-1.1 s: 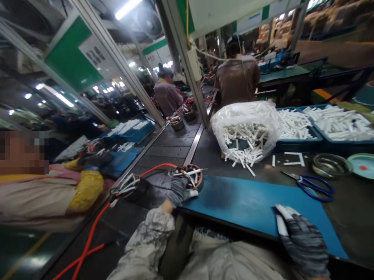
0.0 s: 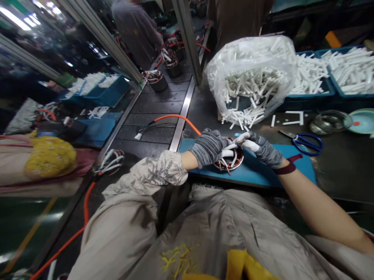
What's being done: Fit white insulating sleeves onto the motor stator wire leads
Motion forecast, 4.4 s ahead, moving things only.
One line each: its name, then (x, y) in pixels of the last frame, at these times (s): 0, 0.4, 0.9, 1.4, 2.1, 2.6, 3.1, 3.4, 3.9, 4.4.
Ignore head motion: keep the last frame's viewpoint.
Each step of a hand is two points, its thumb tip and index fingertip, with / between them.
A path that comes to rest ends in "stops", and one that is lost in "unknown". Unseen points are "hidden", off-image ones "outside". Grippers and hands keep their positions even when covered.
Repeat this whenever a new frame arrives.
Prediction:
copper-wound stator with orange cable: (228, 155) (217, 161) (219, 161) (225, 158) (224, 150) (221, 146) (221, 144) (221, 142) (222, 144) (220, 148)
white insulating sleeve: hidden hidden hidden hidden hidden (255, 142) (252, 147) (242, 150) (237, 149) (247, 150)
left hand: (233, 153)/(224, 145) (221, 160)/(220, 155) (220, 159)/(220, 154) (230, 158)/(222, 154) (223, 164)/(220, 149) (218, 164)/(221, 151) (217, 163)/(223, 151) (217, 161)/(225, 150) (215, 163)/(223, 152) (222, 161)/(225, 148)
right hand: (239, 142)/(235, 143) (229, 156)/(224, 157) (221, 159)/(229, 159) (238, 156)/(237, 153) (240, 151)/(242, 148) (259, 145)/(259, 138) (256, 152)/(254, 146) (241, 151)/(241, 157) (237, 146)/(251, 166) (244, 128)/(252, 130)

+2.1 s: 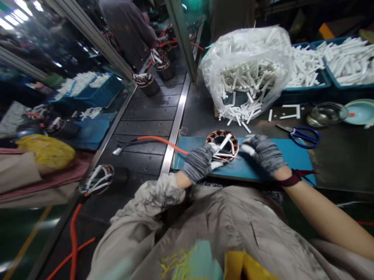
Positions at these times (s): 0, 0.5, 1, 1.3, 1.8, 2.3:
copper-wound stator with orange cable: (221, 147) (218, 142) (218, 141) (218, 139) (219, 140) (217, 145)
white insulating sleeve: hidden (253, 137) (250, 142) (240, 146) (235, 145) (246, 146)
left hand: (221, 162)/(218, 146) (216, 161)/(219, 148) (216, 161)/(221, 148) (215, 159)/(223, 146) (214, 160)/(222, 149) (221, 158)/(223, 145)
right hand: (239, 147)/(240, 144) (257, 140)/(257, 133) (254, 147)/(252, 141) (239, 147)/(239, 153) (235, 142)/(249, 161) (241, 124)/(249, 125)

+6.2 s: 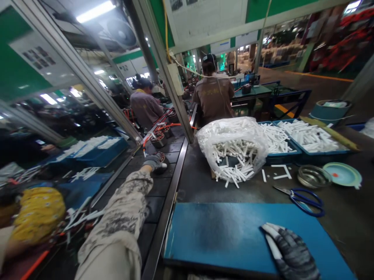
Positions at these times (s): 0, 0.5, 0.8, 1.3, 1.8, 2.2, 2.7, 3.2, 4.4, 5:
copper-wound stator with orange cable: hidden (164, 204) (202, 219) (226, 222) (225, 230) (228, 232) (227, 230) stops
white insulating sleeve: hidden hidden hidden hidden hidden (253, 191) (254, 249) (245, 250) (235, 260) (231, 258)
right hand: (273, 239)/(263, 227) (274, 243)/(266, 230) (272, 242)/(265, 229) (251, 193)/(249, 183) (239, 191)/(241, 180) (252, 198)/(249, 188) (260, 249)/(257, 239) (248, 253)/(241, 240) (242, 270)/(241, 264) (232, 268)/(232, 258)

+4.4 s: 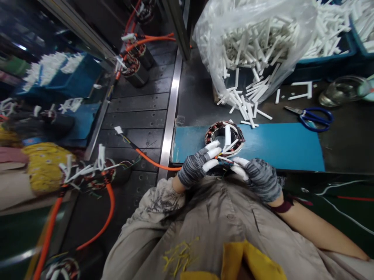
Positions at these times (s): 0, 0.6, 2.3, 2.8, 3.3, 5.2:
white insulating sleeve: (228, 160) (225, 159) (229, 157) (229, 157) (235, 155) (235, 159)
left hand: (213, 161)/(223, 148) (213, 160)/(221, 147) (209, 155)/(217, 147) (209, 156)/(217, 148) (215, 153)/(220, 146) (221, 156)/(231, 148)

